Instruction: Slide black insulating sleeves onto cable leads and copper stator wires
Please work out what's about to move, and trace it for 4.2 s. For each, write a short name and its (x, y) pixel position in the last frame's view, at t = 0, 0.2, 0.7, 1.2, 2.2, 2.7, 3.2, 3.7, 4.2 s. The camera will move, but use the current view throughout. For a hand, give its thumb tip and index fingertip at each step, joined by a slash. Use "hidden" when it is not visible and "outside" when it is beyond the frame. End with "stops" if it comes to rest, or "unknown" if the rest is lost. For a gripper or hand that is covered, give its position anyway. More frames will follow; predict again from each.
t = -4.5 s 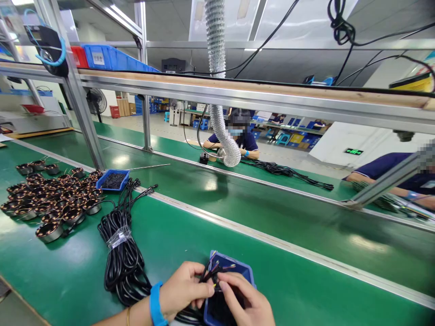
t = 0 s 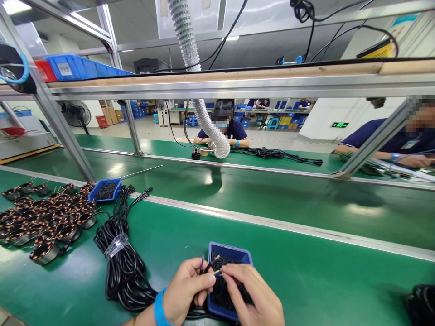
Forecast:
taped bundle of black cables: (124, 263) (123, 262) (123, 262) (123, 262) (120, 265) (118, 269) (120, 265) stops
left hand: (219, 275)/(211, 278) (220, 277)/(211, 279) (221, 279)/(212, 281) (221, 279)/(212, 281) (222, 284)/(212, 278) (212, 268)/(214, 271) (215, 268)/(210, 275) (219, 273)/(210, 275) (220, 278)/(211, 279)
right hand: (228, 278)/(222, 273) (231, 279)/(217, 267) (230, 274)/(223, 264) (232, 275)/(224, 267) (217, 279)/(214, 278) (227, 276)/(220, 272) (228, 264)/(224, 262) (228, 266)/(227, 261) (225, 270)/(224, 266)

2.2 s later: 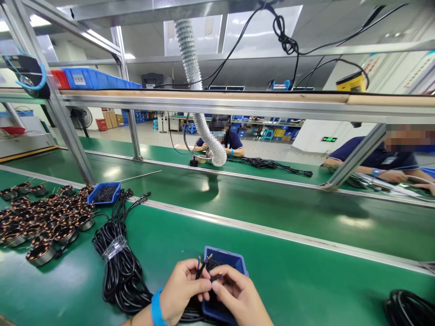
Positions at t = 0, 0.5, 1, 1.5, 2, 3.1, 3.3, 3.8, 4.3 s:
left hand: (218, 284)/(208, 279) (209, 268)/(210, 273) (211, 269)/(206, 277) (215, 273)/(206, 276) (216, 278)/(207, 280) (213, 272)/(207, 280) (213, 273)/(207, 281) (218, 281)/(205, 284) (220, 286)/(206, 287)
right hand: (213, 279)/(210, 279) (222, 280)/(215, 276) (223, 267)/(219, 265) (223, 268)/(222, 264) (220, 271)/(219, 268) (222, 274)/(215, 270) (221, 276)/(212, 271) (225, 266)/(226, 261) (219, 273)/(219, 273)

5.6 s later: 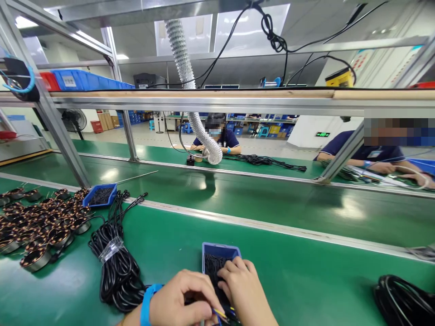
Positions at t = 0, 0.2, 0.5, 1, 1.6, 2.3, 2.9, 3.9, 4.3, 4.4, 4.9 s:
left hand: (216, 305)/(222, 311) (216, 278)/(218, 288) (209, 267)/(204, 268) (214, 272)/(207, 273) (213, 273)/(206, 275) (215, 273)/(207, 277) (214, 276)/(207, 279) (214, 275)/(210, 282) (215, 276)/(209, 280) (215, 276)/(210, 281) (216, 280)/(209, 285)
right hand: (222, 277)/(218, 279) (220, 276)/(217, 278) (220, 266)/(214, 268) (221, 268)/(218, 268) (224, 268)/(224, 271) (226, 267)/(224, 267) (219, 270)/(217, 271) (222, 268)/(216, 267) (221, 270)/(213, 268) (220, 271)/(211, 270) (226, 276)/(214, 268)

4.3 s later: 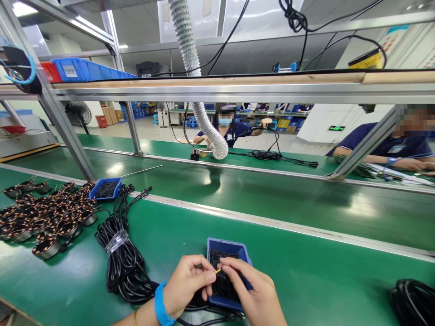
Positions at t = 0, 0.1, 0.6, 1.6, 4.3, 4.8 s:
taped bundle of black cables: (124, 259) (123, 260) (123, 259) (120, 259) (182, 195) (182, 186)
left hand: (220, 273)/(214, 276) (220, 273)/(214, 276) (221, 276)/(214, 280) (216, 276)/(203, 265) (123, 166)/(117, 177) unknown
right hand: (226, 266)/(218, 264) (225, 268)/(216, 267) (232, 273)/(219, 265) (210, 271)/(208, 268) (224, 191)/(225, 187) unknown

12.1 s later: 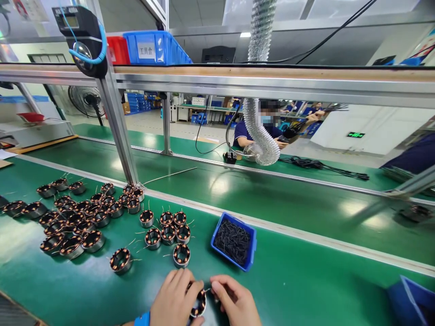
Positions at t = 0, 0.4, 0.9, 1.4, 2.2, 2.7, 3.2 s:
copper-wound stator ring: (196, 303) (198, 304) (195, 309) (192, 315) stops
copper-wound stator ring: (181, 255) (181, 255) (181, 255) (181, 255) (196, 275) stops
right hand: (212, 281)/(207, 285) (211, 284)/(206, 291) (204, 296)/(201, 288) (244, 290)/(235, 297) (215, 271)/(210, 272) (212, 274)/(209, 275) (208, 286)/(201, 272)

